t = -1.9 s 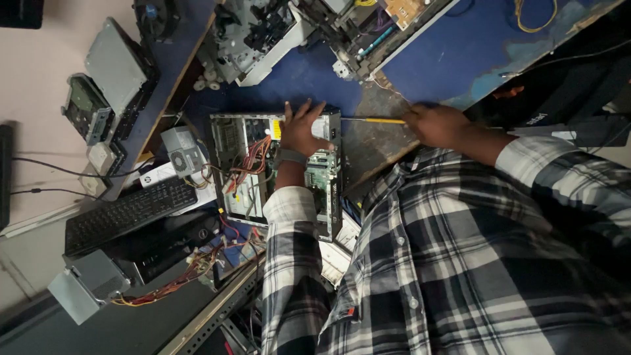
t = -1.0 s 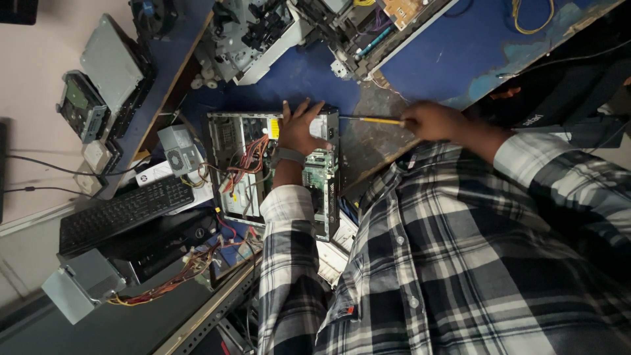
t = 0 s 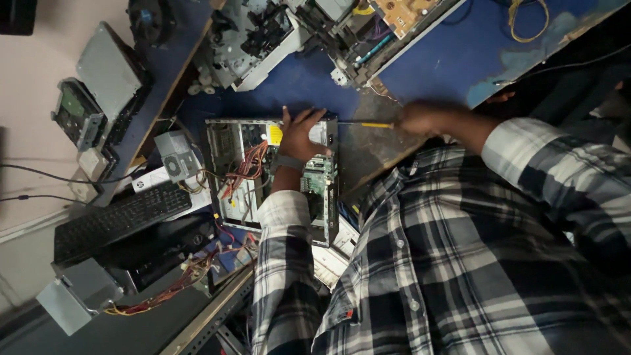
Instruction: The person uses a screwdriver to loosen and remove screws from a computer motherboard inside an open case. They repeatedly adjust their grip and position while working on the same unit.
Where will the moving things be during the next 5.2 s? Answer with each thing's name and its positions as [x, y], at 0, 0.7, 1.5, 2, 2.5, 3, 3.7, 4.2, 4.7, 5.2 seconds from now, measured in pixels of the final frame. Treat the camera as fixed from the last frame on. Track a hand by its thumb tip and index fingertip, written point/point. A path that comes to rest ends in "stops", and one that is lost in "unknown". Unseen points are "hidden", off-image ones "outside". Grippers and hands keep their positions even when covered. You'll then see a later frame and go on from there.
yellow screwdriver: [386, 125] [391, 120] [370, 157] [302, 206] [332, 159] [352, 150] [360, 149] [316, 210] [289, 202] [296, 195]
open desktop computer case: [272, 177] [272, 177] [272, 177] [272, 177] [280, 160] [293, 149] [313, 129] [292, 146] stops
left hand: [327, 155]/[324, 110] [329, 155]/[325, 108] [355, 181]/[353, 160] [276, 217]/[285, 204] [307, 235]/[305, 229] [344, 211]/[334, 208] [377, 178]/[377, 175] [291, 208]/[281, 195] [307, 208]/[307, 195] [316, 198]/[313, 187]
right hand: [387, 129]/[399, 137] [403, 131]/[402, 125] [389, 164]/[387, 160] [342, 207]/[340, 193] [372, 172]/[377, 162] [393, 166]/[401, 157] [403, 167]/[406, 149] [335, 213]/[329, 203] [263, 225]/[249, 215] [273, 224]/[263, 216]

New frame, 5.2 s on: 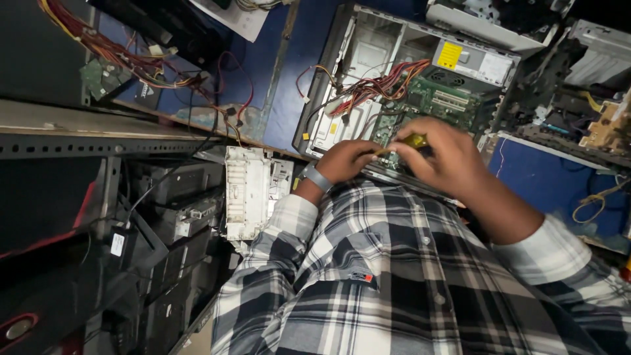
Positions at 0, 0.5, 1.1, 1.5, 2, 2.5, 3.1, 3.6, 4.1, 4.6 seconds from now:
yellow screwdriver: [402, 145] [398, 147] [395, 153] [401, 171] [376, 167] [380, 159] hidden hidden hidden hidden
left hand: [376, 160]/[383, 149] [375, 158]/[381, 151] [373, 161]/[380, 152] [368, 168]/[369, 161] [371, 166]/[364, 161] [366, 173]/[361, 166] [369, 168]/[376, 157] [380, 159]/[374, 151] [368, 162]/[371, 154] [380, 161]/[374, 152]
right hand: [393, 148]/[403, 134] [385, 154]/[395, 138] [383, 162]/[386, 150] [381, 177]/[393, 177] [402, 159]/[402, 178] [411, 138]/[407, 163] [369, 157]/[399, 167] [388, 166]/[399, 155] [393, 186]/[370, 170] [390, 172]/[394, 159]

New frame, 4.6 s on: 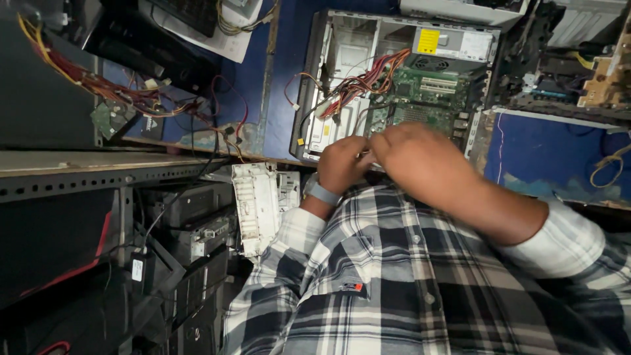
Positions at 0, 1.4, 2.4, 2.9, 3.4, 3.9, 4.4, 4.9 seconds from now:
yellow screwdriver: hidden hidden hidden [366, 145] [373, 147] [360, 156] [444, 165] [463, 163]
left hand: [375, 154]/[368, 146] [362, 158]/[359, 151] [364, 161]/[368, 160] [364, 161]/[368, 149] [368, 161]/[370, 151] [358, 160]/[366, 154] [426, 183]/[432, 174] [444, 173]/[457, 165]
right hand: [381, 160]/[383, 147] [354, 174]/[349, 167] [356, 156]/[387, 148] [356, 153]/[394, 151] [364, 153]/[394, 143] [373, 157]/[367, 145] [469, 185]/[466, 149] [479, 176]/[480, 148]

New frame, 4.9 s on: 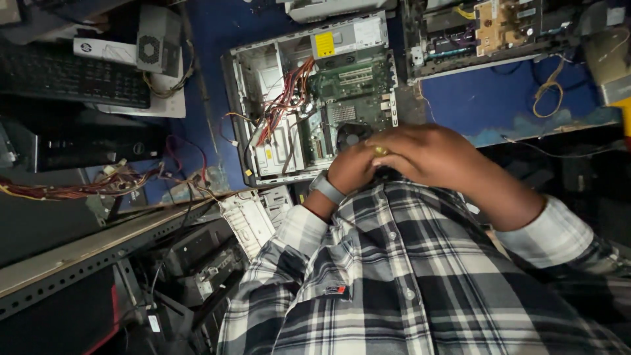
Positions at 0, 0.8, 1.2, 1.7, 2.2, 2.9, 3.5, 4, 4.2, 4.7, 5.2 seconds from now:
yellow screwdriver: [380, 151] [378, 159] [397, 156] [394, 164] [390, 171] [425, 105] hidden hidden hidden hidden hidden
left hand: [380, 159]/[389, 148] [389, 163]/[392, 147] [386, 170]/[390, 159] [386, 165]/[387, 156] [384, 176]/[388, 163] [380, 120]/[386, 102] [371, 107]/[372, 94] [387, 91]/[391, 82] stops
right hand: [378, 167]/[370, 143] [389, 167]/[377, 147] [384, 184]/[387, 169] [359, 157]/[377, 167] [366, 167]/[389, 179] [443, 88]/[426, 126] [378, 62]/[379, 93] [392, 42]/[394, 78] [391, 45]/[392, 78] [396, 46]/[393, 78] [397, 48]/[395, 80]

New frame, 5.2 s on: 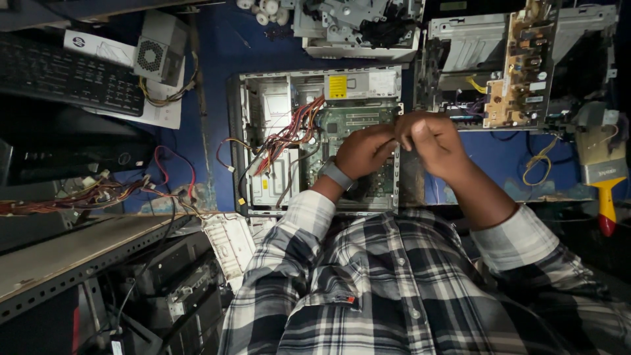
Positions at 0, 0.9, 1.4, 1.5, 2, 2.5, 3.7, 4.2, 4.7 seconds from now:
yellow screwdriver: hidden hidden [402, 150] [403, 146] [393, 134] [394, 127] [399, 124] [396, 121] [397, 110]
left hand: [396, 145]/[400, 137] [398, 142]/[397, 141] [362, 158]/[363, 140] [341, 169]/[343, 154] [323, 175]/[325, 165] [324, 175]/[325, 166] [323, 174]/[325, 166] [339, 166]/[339, 151] [415, 123]/[408, 117]
right hand: [417, 123]/[408, 146] [380, 141]/[406, 156] [416, 117]/[422, 151] [432, 115]/[433, 146] [434, 120]/[439, 146] [428, 103]/[431, 128] [440, 95]/[434, 123] [428, 92]/[418, 112] [389, 116]/[403, 116]

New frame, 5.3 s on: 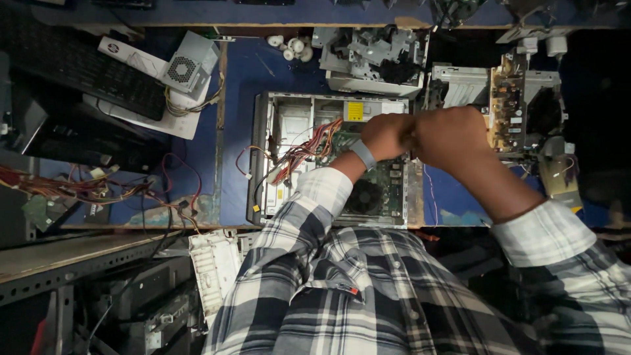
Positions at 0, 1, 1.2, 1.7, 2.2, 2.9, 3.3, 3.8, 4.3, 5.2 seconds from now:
yellow screwdriver: [409, 133] [375, 123] [374, 122] [372, 120] [368, 122] [365, 119] [355, 120] [372, 110] hidden hidden
left hand: [416, 141]/[414, 129] [363, 133]/[368, 116] [361, 132]/[366, 117] [358, 130]/[364, 115] [354, 131]/[361, 117] [351, 131]/[360, 115] [357, 128]/[358, 109] [352, 126]/[357, 109] [362, 129]/[360, 129] [361, 130]/[362, 115]
right hand: [419, 143]/[426, 135] [365, 132]/[372, 115] [363, 131]/[370, 116] [361, 130]/[368, 113] [357, 132]/[364, 114] [362, 129]/[360, 113] [363, 118]/[359, 99] [354, 101]/[367, 109] [337, 108]/[350, 120] [358, 128]/[367, 111]

